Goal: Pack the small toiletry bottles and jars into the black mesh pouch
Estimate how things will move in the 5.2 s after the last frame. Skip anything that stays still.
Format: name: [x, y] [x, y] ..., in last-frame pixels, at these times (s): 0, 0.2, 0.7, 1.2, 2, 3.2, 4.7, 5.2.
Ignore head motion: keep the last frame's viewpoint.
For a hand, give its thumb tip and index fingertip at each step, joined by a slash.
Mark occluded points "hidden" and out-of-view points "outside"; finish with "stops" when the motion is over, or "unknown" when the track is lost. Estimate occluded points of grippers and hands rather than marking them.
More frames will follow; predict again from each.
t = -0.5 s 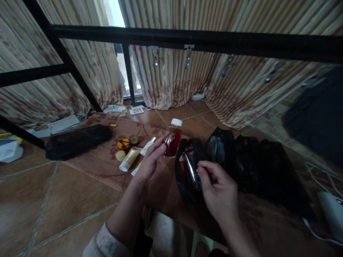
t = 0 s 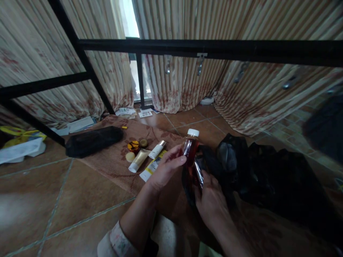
red liquid bottle with white cap: [190, 148] [182, 147] [183, 147] [184, 148] [186, 153] [186, 154] [180, 149] [156, 156]
shiny metallic purple bottle: [199, 173] [199, 171] [202, 170] [195, 179] [190, 183] [189, 179] [190, 178] [193, 178]
left hand: [187, 159]/[192, 147] [186, 159]/[187, 147] [185, 159]/[187, 150] [186, 159]/[189, 150] [193, 166]/[191, 155] [195, 168]/[192, 155] [179, 161]/[185, 152] [157, 162]/[151, 156]
right hand: [198, 185]/[201, 171] [196, 181]/[205, 168] [203, 177]/[207, 166] [193, 185]/[193, 170] [186, 188]/[190, 172] [181, 192]/[181, 176] [191, 188]/[190, 171] [192, 186]/[192, 174]

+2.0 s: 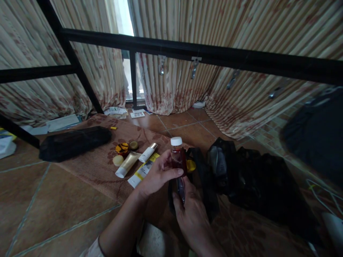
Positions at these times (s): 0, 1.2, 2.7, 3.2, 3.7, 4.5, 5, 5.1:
red liquid bottle with white cap: [178, 157] [178, 158] [172, 153] [147, 159] [155, 162] stops
white bottle with silver cap: [148, 152] [148, 152] [148, 152] [148, 152] [146, 153] [149, 149] [170, 153] [175, 157]
shiny metallic purple bottle: [181, 188] [180, 184] [182, 183] [184, 184] [183, 185] [183, 183] [181, 176] [183, 180]
left hand: [185, 172]/[184, 160] [187, 173]/[184, 159] [170, 166]/[177, 156] [147, 166]/[141, 160] [138, 158]/[139, 155] [150, 155]/[147, 153] [170, 157]/[171, 147] [174, 158]/[174, 148]
right hand: [177, 194]/[182, 176] [172, 198]/[172, 181] [183, 194]/[182, 176] [183, 192]/[184, 178] [182, 191]/[183, 177] [181, 191]/[182, 176] [178, 196]/[177, 177] [177, 195]/[177, 178]

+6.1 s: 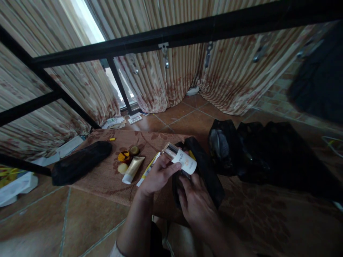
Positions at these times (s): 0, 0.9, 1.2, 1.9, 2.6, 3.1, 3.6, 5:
white bottle with silver cap: [181, 158] [172, 154] [174, 156] [182, 176] [182, 176] hidden hidden hidden
shiny metallic purple bottle: [183, 178] [178, 183] [173, 186] [175, 194] [177, 189] [180, 182] [206, 172] [187, 178]
left hand: [184, 164]/[187, 156] [176, 158]/[178, 151] [180, 160]/[182, 155] [189, 164]/[190, 155] [181, 168]/[176, 156] [177, 167]/[180, 163] [177, 163]/[181, 160] [178, 157]/[176, 150]
right hand: [182, 189]/[177, 175] [174, 194]/[178, 171] [172, 196]/[174, 175] [173, 197]/[175, 177] [180, 197]/[177, 181] [181, 190]/[184, 174] [223, 161]/[226, 147] [204, 163]/[209, 151]

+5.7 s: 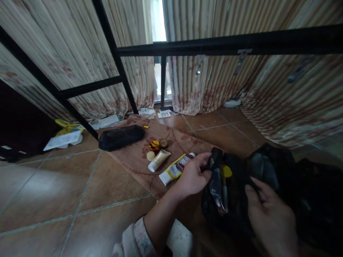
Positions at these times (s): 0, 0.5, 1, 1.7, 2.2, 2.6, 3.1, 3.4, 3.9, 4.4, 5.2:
small cream-colored jar: [151, 156] [151, 156] [151, 156] [151, 156] [150, 151] [150, 147] [150, 142] [185, 150] [207, 157] [221, 163] [227, 172]
black mesh pouch: [228, 193] [230, 192] [231, 192] [229, 192] [226, 191] [225, 191] [224, 189] [225, 190] [223, 186] [223, 187] [220, 189]
left hand: [211, 173]/[216, 156] [216, 169]/[221, 172] [223, 178]/[221, 186] [214, 168]/[215, 177] [155, 150]/[150, 150] [155, 156]/[153, 156] [148, 141]/[153, 136] [181, 149]/[188, 142] [205, 158]/[208, 148] [222, 175]/[221, 155] [226, 181]/[227, 164]
right hand: [248, 187]/[247, 180] [260, 184]/[259, 184] [253, 183]/[253, 182] [251, 183]/[251, 182] [254, 183]/[251, 182] [248, 180]/[248, 180] [235, 179]/[247, 175] [236, 182]/[244, 174] [249, 185]/[248, 175] [252, 185]/[249, 176] [244, 192]/[228, 182]

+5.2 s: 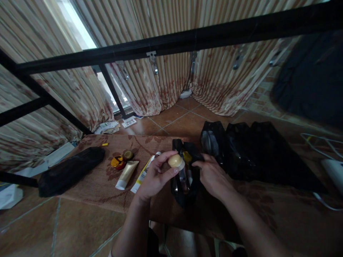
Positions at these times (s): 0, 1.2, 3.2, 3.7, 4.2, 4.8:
small cream-colored jar: [176, 162] [173, 161] hidden [141, 158] stops
small jar with black lid: [128, 155] [128, 155] [134, 143] [170, 156] [163, 153] [164, 155]
left hand: [179, 170]/[177, 154] [176, 167]/[173, 154] [136, 148]/[132, 138] [157, 156]/[169, 151] [151, 153]/[168, 152] [163, 170]/[158, 149]
right hand: [201, 169]/[190, 167] [195, 166]/[189, 162] [192, 169]/[190, 161] [193, 171]/[190, 159] stops

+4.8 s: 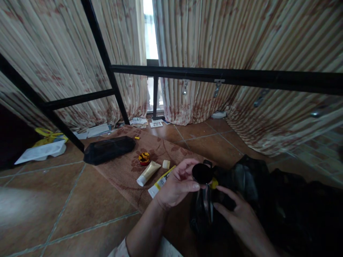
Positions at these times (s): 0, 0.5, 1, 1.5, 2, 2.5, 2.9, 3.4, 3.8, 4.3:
small jar with black lid: [203, 173] [204, 176] [203, 177] [207, 175] [217, 180] [218, 183] [215, 183] [212, 186] [211, 189] [213, 189]
left hand: [201, 189]/[199, 165] [205, 191]/[203, 167] [206, 192]/[205, 167] [209, 190]/[208, 166] [221, 195]/[216, 174] [220, 198]/[216, 176] [214, 195]/[211, 175] [211, 196]/[214, 178] [204, 197]/[217, 181] [209, 199]/[220, 183]
right hand: [217, 200]/[216, 187] [218, 201]/[216, 187] [217, 201]/[215, 187] [221, 200]/[221, 187] [218, 210]/[221, 186] [233, 209]/[235, 182] [233, 214]/[237, 185] [237, 200]/[234, 190] [237, 199]/[229, 191] [234, 198]/[228, 191]

